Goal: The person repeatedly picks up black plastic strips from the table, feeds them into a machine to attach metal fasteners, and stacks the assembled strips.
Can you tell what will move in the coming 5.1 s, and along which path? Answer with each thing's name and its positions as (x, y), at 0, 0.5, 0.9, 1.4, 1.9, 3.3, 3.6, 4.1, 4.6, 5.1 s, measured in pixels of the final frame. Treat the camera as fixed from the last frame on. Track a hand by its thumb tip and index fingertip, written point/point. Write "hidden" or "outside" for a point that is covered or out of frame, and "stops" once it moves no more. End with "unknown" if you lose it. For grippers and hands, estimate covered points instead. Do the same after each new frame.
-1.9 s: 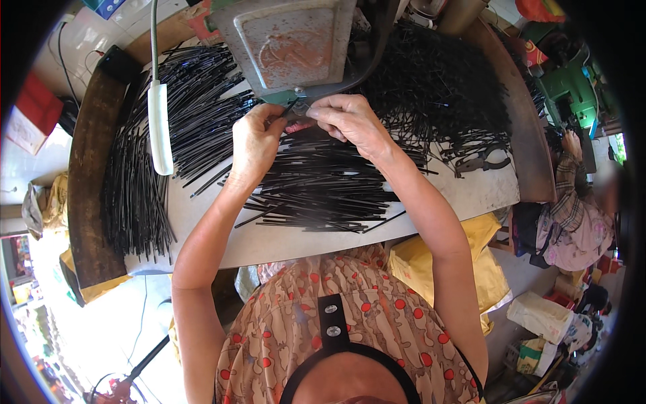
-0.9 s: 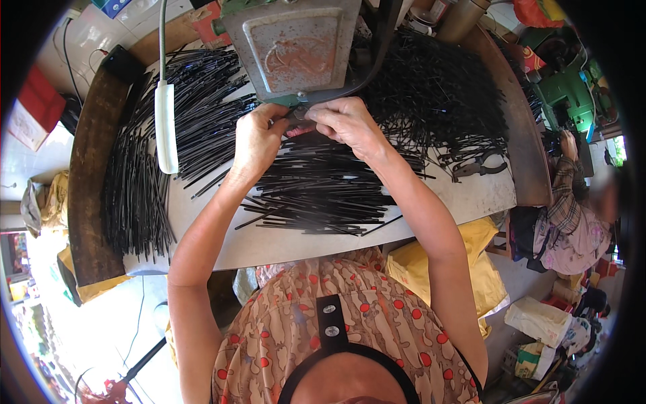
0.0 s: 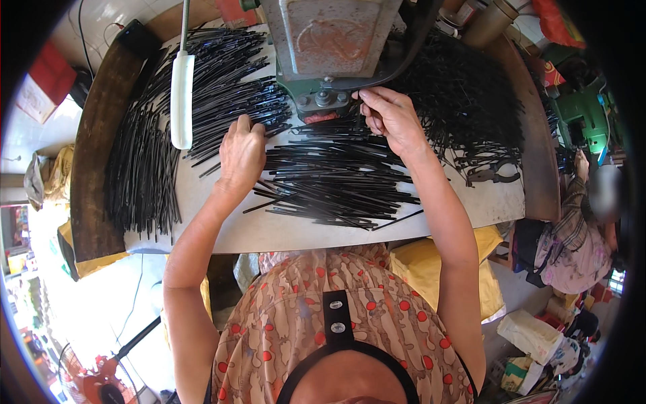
short black strip: (361, 98) (351, 104) (354, 94) (352, 92) hidden (344, 125) (340, 130) (336, 124) hidden hidden
long black strip with fastener: (247, 126) (292, 115) (294, 112) (295, 111) (293, 109) (317, 160) (315, 162) (310, 154) (319, 92) (326, 88)
left hand: (261, 140)/(263, 136) (290, 117)/(290, 108) (298, 115)/(301, 96) (299, 115)/(303, 97) (292, 115)/(303, 96) (320, 150)/(316, 137) (327, 150)/(331, 156) (320, 139)/(326, 145) (318, 112)/(322, 123) (302, 88)/(310, 96)
right hand: (363, 93)/(355, 99) (357, 98)/(352, 100) (359, 90)/(351, 91) (354, 88)/(345, 86) unknown

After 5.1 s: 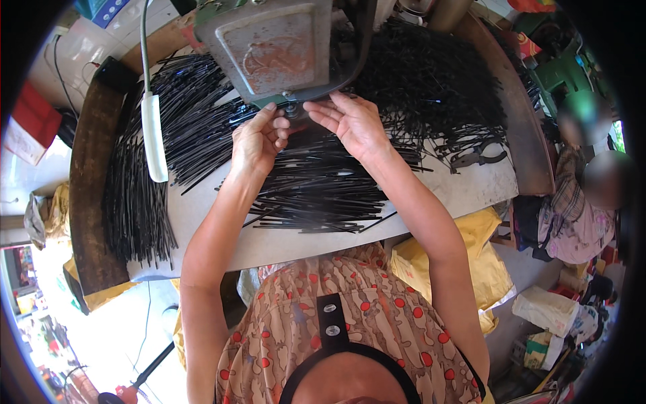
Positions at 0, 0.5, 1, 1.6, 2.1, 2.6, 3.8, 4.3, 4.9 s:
long black strip with fastener: (291, 100) (285, 113) (277, 165) (264, 169) (267, 171) (264, 176) (267, 172) (274, 167) (273, 166)
thin black rod: hidden hidden hidden hidden hidden (342, 158) (331, 177) (320, 177) (317, 175)
left hand: (268, 105)/(277, 111) (264, 110)/(274, 117) (275, 125)/(275, 124) (275, 138)/(277, 128) (280, 141)/(282, 120) (275, 138)/(279, 115) (281, 134)/(273, 129) (286, 128)/(272, 120) (287, 125)/(273, 117)
right hand: (335, 90)/(323, 93) (405, 124)/(402, 120) (439, 126)/(439, 116) (336, 137)/(342, 130) (306, 120)/(308, 121) (301, 112)/(301, 115) (296, 118)/(298, 128) (292, 113)/(292, 126) (291, 114)/(291, 124)

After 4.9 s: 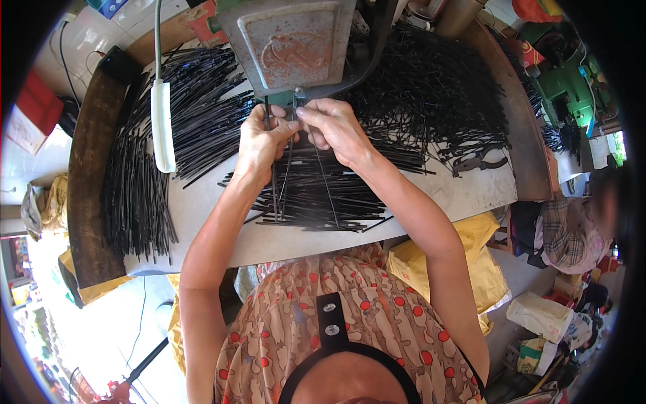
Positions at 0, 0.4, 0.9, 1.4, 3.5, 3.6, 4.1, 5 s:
long black strip with fastener: (281, 162) (282, 163) (266, 165) hidden hidden hidden hidden hidden
thin black rod: (324, 174) (320, 173) (287, 175) hidden hidden hidden hidden hidden
pile of flat black strips: (317, 184) (317, 184) (317, 184) (317, 184) (341, 154) (341, 157) (313, 166) (313, 166)
left hand: (297, 121)/(283, 113) (296, 119)/(282, 113) (286, 121)/(274, 113) (243, 209)/(227, 162) (316, 177)/(293, 136) (319, 178)/(294, 136) (293, 147)/(291, 131) (308, 147)/(313, 139)
right hand: (301, 111)/(301, 122) (301, 110)/(301, 121) (361, 110)/(358, 118) (392, 163)/(393, 141) (393, 141)/(391, 130) (396, 137)/(392, 127) (410, 134)/(404, 123) (388, 119)/(385, 110)

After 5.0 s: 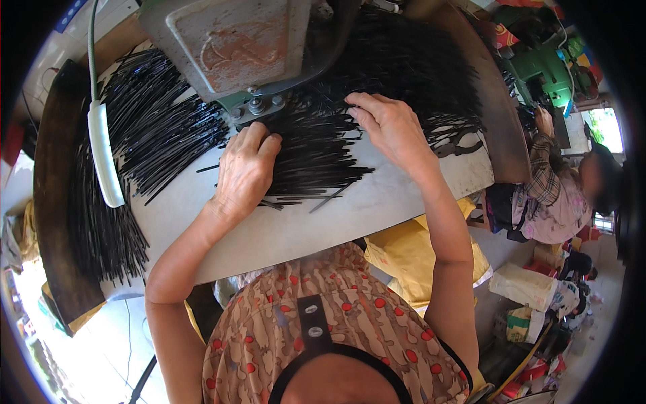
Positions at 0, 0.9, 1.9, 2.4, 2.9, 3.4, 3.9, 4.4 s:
short black strip: (278, 139) (245, 127) (237, 121) (237, 118) (244, 113) (276, 132) (310, 135) (295, 132)
thin black hooked wire: (348, 103) (310, 90) (301, 91) (299, 89) (304, 89) hidden hidden hidden
long black strip with fastener: hidden hidden hidden hidden hidden hidden (170, 160) (223, 129)
left hand: (270, 149)/(274, 140) (235, 144)/(237, 139) (231, 137)/(234, 121) (230, 132)/(236, 116) (236, 132)/(238, 116) (249, 132)/(251, 136) (184, 170)/(189, 159) (226, 128)/(226, 114)
right hand: (357, 111)/(353, 102) (304, 89)/(297, 90) (291, 90)/(287, 90) (289, 88)/(285, 88) (294, 89)/(288, 90) (296, 111)/(291, 108) (299, 123)/(297, 132) (278, 108)/(286, 126)

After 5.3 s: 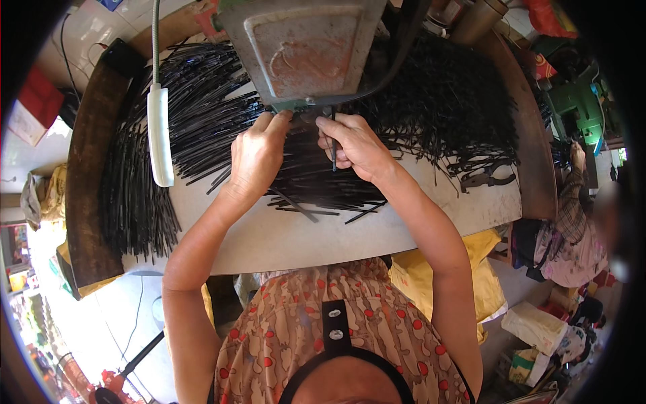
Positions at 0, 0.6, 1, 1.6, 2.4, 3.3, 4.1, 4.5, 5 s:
short black strip: (333, 139) (317, 134) (341, 138) hidden hidden hidden hidden hidden hidden
long black strip with fastener: (273, 129) (281, 175) (295, 162) (315, 107) (319, 106) (315, 106) (297, 170) (295, 177) (295, 181)
thin black rod: hidden hidden hidden hidden hidden hidden (440, 162) (365, 175) (368, 175)
left hand: (283, 127)/(287, 114) (297, 166)/(294, 182) (313, 166)/(308, 164) (291, 108)/(300, 122) (289, 104)/(297, 112) (277, 108)/(288, 114) (300, 132)/(302, 130) (302, 145)/(301, 117) (305, 147)/(303, 112)
right hand: (318, 118)/(324, 136) (315, 130)/(309, 140) (348, 131)/(337, 135) (364, 99)/(353, 99) (359, 97)/(346, 98) (361, 110)/(350, 115) (440, 141)/(434, 132) (324, 120)/(323, 118) (321, 114)/(317, 120)

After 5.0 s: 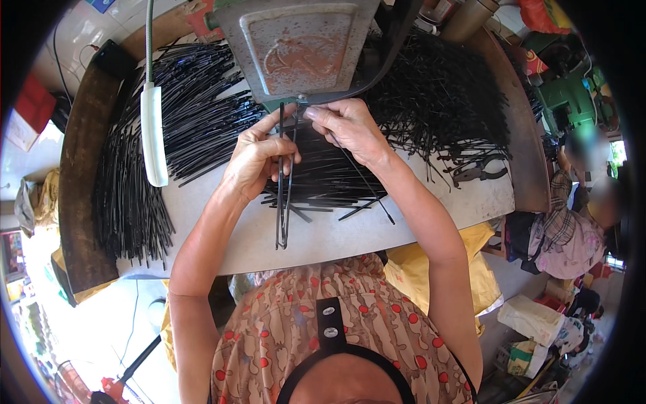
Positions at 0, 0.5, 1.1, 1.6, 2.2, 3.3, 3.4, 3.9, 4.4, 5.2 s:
long black strip with fastener: (285, 180) (291, 177) (289, 172) (285, 168) (220, 186) (141, 214) stops
thin black rod: (358, 172) (354, 175) (334, 186) (315, 186) (229, 191) (146, 210) stops
short black strip: hidden hidden hidden hidden hidden (292, 143) (289, 145) (280, 129) (284, 117) (287, 115)
thin black hooked wire: hidden hidden hidden hidden hidden hidden (359, 122) (303, 154) (313, 118) (311, 113)
left hand: (294, 146)/(291, 111) (298, 146)/(293, 111) (299, 131)/(289, 127) (297, 123)/(283, 116) (237, 144)/(227, 128) (287, 147)/(290, 143) (283, 151)/(284, 148) (280, 127)/(278, 132) (272, 131)/(277, 118) (278, 131)/(279, 118)
right hand: (310, 112)/(305, 118) (307, 111)/(302, 117) (307, 118)/(305, 130) (302, 115)/(300, 129) (382, 116)/(378, 121) (378, 132)/(378, 129) (365, 131)/(366, 125) (304, 156)/(307, 157) (314, 123)/(312, 124) (310, 118)/(310, 120)

